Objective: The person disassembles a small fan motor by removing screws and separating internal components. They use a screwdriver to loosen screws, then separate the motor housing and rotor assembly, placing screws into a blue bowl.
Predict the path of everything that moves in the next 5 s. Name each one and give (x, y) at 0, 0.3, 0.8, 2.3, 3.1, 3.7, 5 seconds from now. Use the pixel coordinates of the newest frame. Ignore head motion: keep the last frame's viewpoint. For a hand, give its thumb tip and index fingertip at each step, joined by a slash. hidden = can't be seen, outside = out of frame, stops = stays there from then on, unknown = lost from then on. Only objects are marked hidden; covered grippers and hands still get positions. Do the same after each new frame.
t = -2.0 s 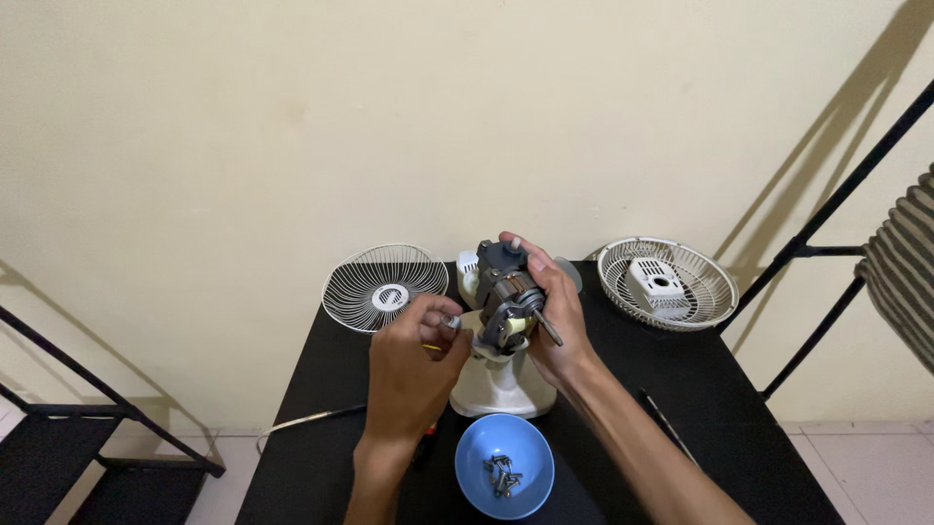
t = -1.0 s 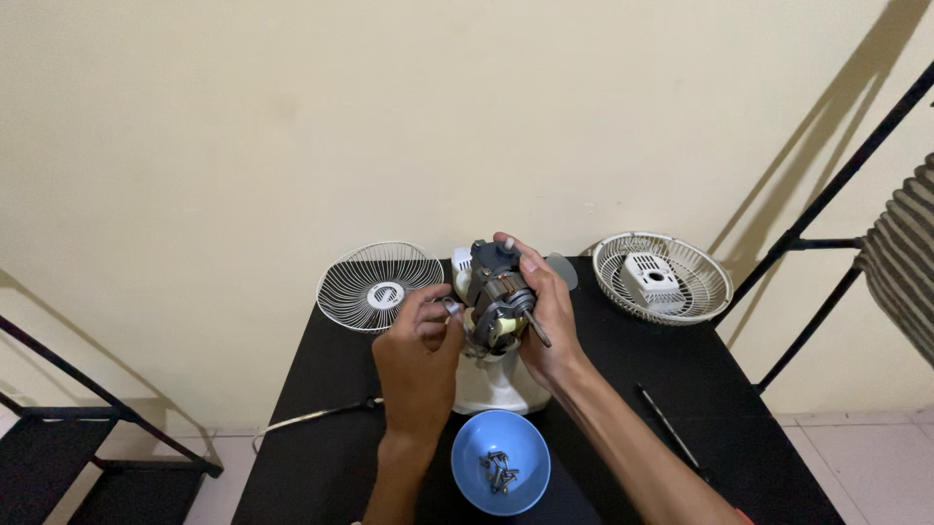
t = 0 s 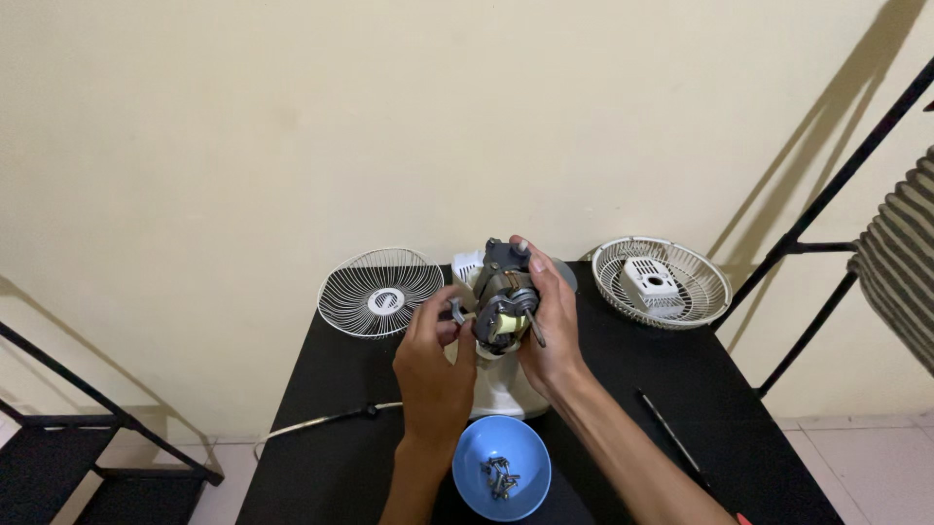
grey metal fan motor with gearbox: (505, 296) (508, 295) (507, 297) (515, 296) (519, 300) (517, 298) (527, 299)
left hand: (469, 324)/(454, 289) (470, 323)/(442, 288) (471, 328)/(469, 300) (477, 324)/(445, 296) (475, 321)/(459, 317) stops
right hand: (539, 257)/(511, 242) (543, 257)/(517, 236) (539, 259)/(517, 232) (540, 273)/(555, 253) (553, 274)/(559, 257) (542, 278)/(557, 257) (544, 285)/(565, 268)

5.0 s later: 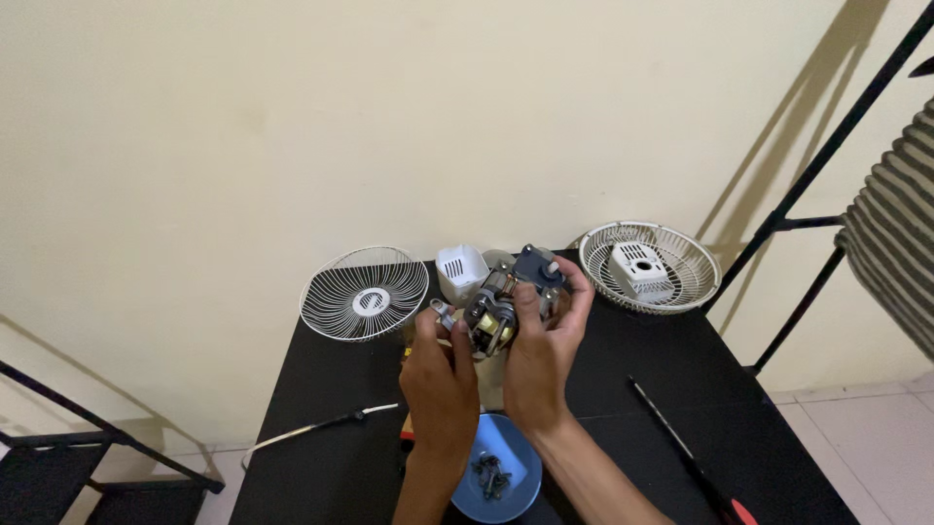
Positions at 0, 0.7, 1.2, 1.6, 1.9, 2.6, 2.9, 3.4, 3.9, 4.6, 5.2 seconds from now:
grey metal fan motor with gearbox: (509, 298) (531, 322) (542, 342) (538, 363) (539, 365) (550, 367) (551, 374) (551, 392) (551, 405) stops
small grey plastic link arm: (445, 315) (470, 316) (488, 321) (483, 316) (487, 317) hidden hidden hidden hidden hidden hidden
left hand: (461, 321)/(448, 315) (476, 321)/(469, 303) (490, 331)/(481, 313) (488, 342)/(486, 321) (492, 340)/(492, 323) (516, 367)/(514, 350) (519, 379)/(519, 363) (525, 396)/(525, 380) (527, 396)/(530, 380) (523, 397)/(524, 391) (474, 415)/(471, 414)
right hand: (525, 282)/(547, 262) (547, 298)/(567, 271) (583, 321)/(588, 302) (590, 348)/(585, 333) (585, 351)/(578, 337) (583, 363)/(573, 342) (582, 369)/(577, 343) (573, 391)/(578, 362) (542, 457)/(531, 439) (532, 458)/(534, 459) (507, 440)/(509, 446)

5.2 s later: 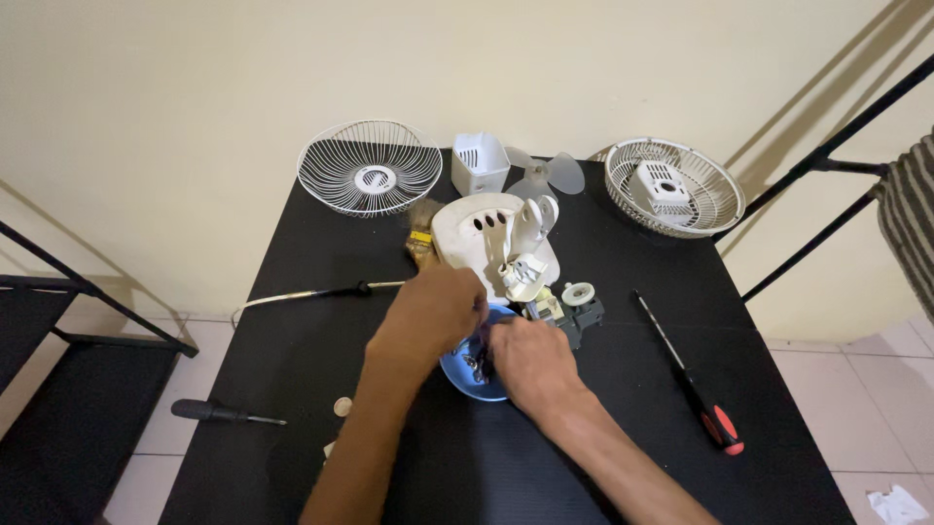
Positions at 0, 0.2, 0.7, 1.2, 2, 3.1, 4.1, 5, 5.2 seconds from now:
grey metal fan motor with gearbox: (565, 314) (565, 314) (565, 314) (565, 314) (568, 315) (584, 302) (603, 263) (596, 251) (584, 252)
small grey plastic link arm: hidden hidden hidden (493, 341) (534, 269) (538, 278) (519, 255) (517, 245) (510, 243)
small metal screw: hidden hidden (564, 339) (580, 323) hidden hidden hidden hidden hidden
left hand: (478, 310)/(474, 309) (476, 315)/(473, 314) (481, 326)/(478, 317) (504, 330)/(498, 314) (545, 260)/(542, 264) (540, 314)/(548, 266) (529, 272)/(532, 222) (540, 256)/(529, 221) (534, 259)/(523, 222)
right hand: (505, 341)/(504, 347) (516, 351)/(503, 345) (569, 347)/(572, 341) (582, 325)/(592, 328) (583, 323)/(588, 335) (606, 289)/(601, 302) (646, 238)/(637, 259) (639, 235)/(608, 239) (623, 229)/(599, 238)

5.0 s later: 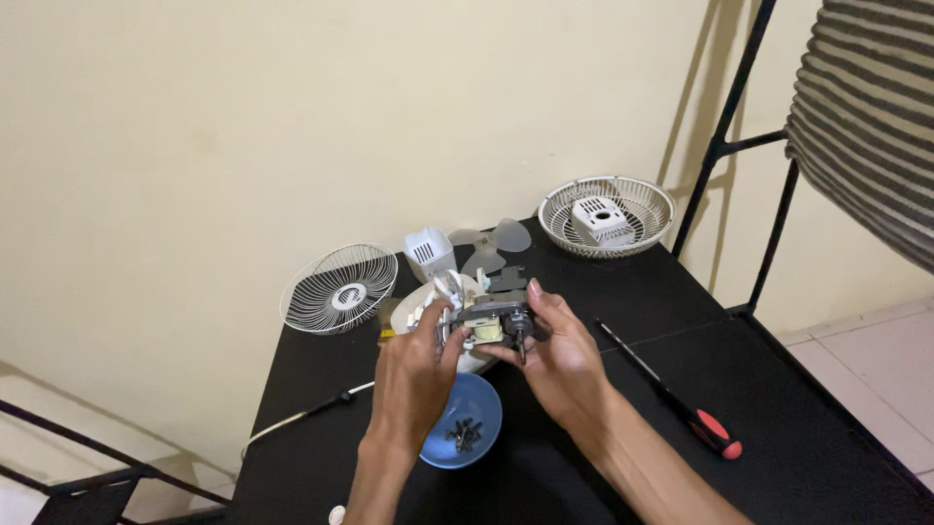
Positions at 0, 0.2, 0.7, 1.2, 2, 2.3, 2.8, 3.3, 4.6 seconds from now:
grey metal fan motor with gearbox: (495, 314) (491, 316) (479, 297) (461, 284) (445, 292) (442, 294) (433, 299) (429, 307) (426, 307)
small grey plastic link arm: (444, 327) (440, 327) (381, 318) (380, 310) (397, 316) (395, 315) (386, 310) (377, 313) (368, 315)
left hand: (464, 329)/(448, 304) (462, 333)/(448, 306) (366, 299)/(393, 281) (364, 296)/(373, 286) (398, 313)/(391, 302) (394, 313)/(381, 307) (393, 315)/(377, 306) (385, 318)/(370, 314) (378, 314)/(371, 330)
right hand: (539, 286)/(518, 297) (530, 285)/(513, 298) (512, 258)/(506, 280) (475, 260)/(474, 277) (444, 279)/(450, 296) (441, 280)/(446, 295) (437, 282)/(441, 300) (441, 285)/(441, 304) (455, 276)/(434, 296)

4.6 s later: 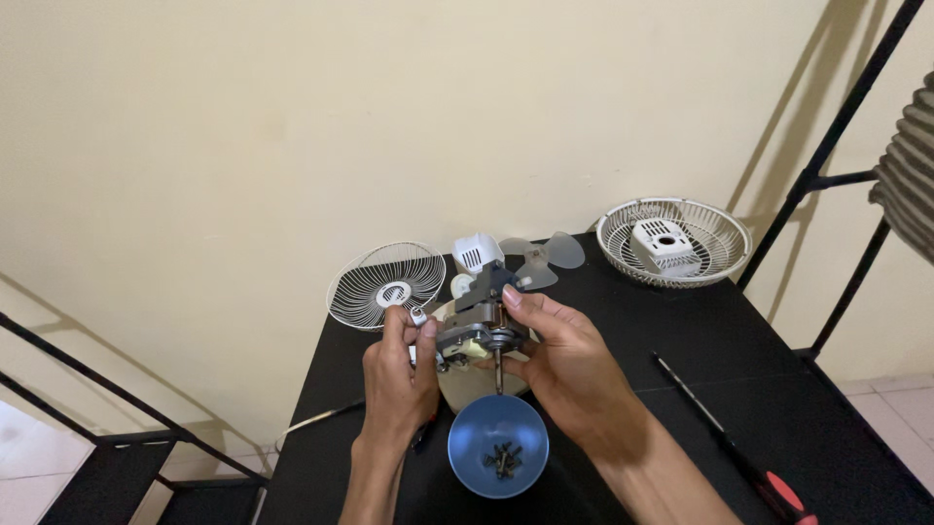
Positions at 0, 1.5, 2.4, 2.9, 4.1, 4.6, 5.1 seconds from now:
grey metal fan motor with gearbox: (482, 319) (475, 308) (542, 368) (555, 391) (572, 396) (587, 399) (603, 404)
small grey plastic link arm: (419, 318) (417, 316) (476, 328) hidden (573, 355) (578, 358) (507, 391)
left hand: (429, 319)/(419, 334) (430, 311)/(432, 331) (475, 328)/(486, 340) (548, 348)/(532, 330) (580, 356)/(553, 355) (586, 354)/(561, 351) (488, 377)/(513, 386)
right hand: (516, 291)/(492, 309) (515, 306)/(504, 331) (584, 345)/(566, 364) (589, 381)/(559, 389) (592, 379)/(583, 394) (598, 379)/(603, 391) (560, 398)/(561, 399)

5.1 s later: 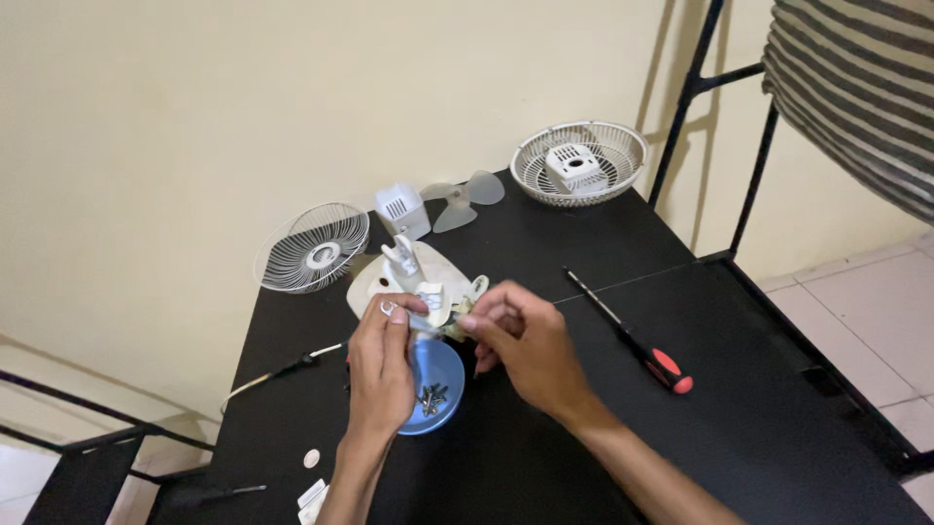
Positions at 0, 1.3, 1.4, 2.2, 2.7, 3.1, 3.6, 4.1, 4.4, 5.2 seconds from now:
small grey plastic link arm: (416, 319) (436, 338) (437, 340) (471, 330) (498, 317) (496, 322) (469, 333) (476, 335) (474, 336) hidden
small metal screw: hidden (452, 348) (452, 349) (464, 339) (473, 332) (471, 331) hidden hidden hidden hidden
left hand: (394, 307)/(424, 315) (438, 339)/(444, 319) (437, 343)/(444, 320) (479, 347)/(474, 312) (465, 336)/(474, 316) (465, 329)/(468, 325) (457, 324)/(472, 334) (466, 342)/(468, 328) (468, 341)/(464, 323) (461, 356)/(462, 342)
right hand: (465, 319)/(469, 321) (460, 357)/(459, 343) (458, 357)/(462, 346) (475, 350)/(471, 330) (489, 330)/(474, 335) (485, 331)/(472, 336) (475, 342)/(468, 319) (481, 345)/(475, 333) (483, 342)/(475, 330) (477, 352)/(473, 341)

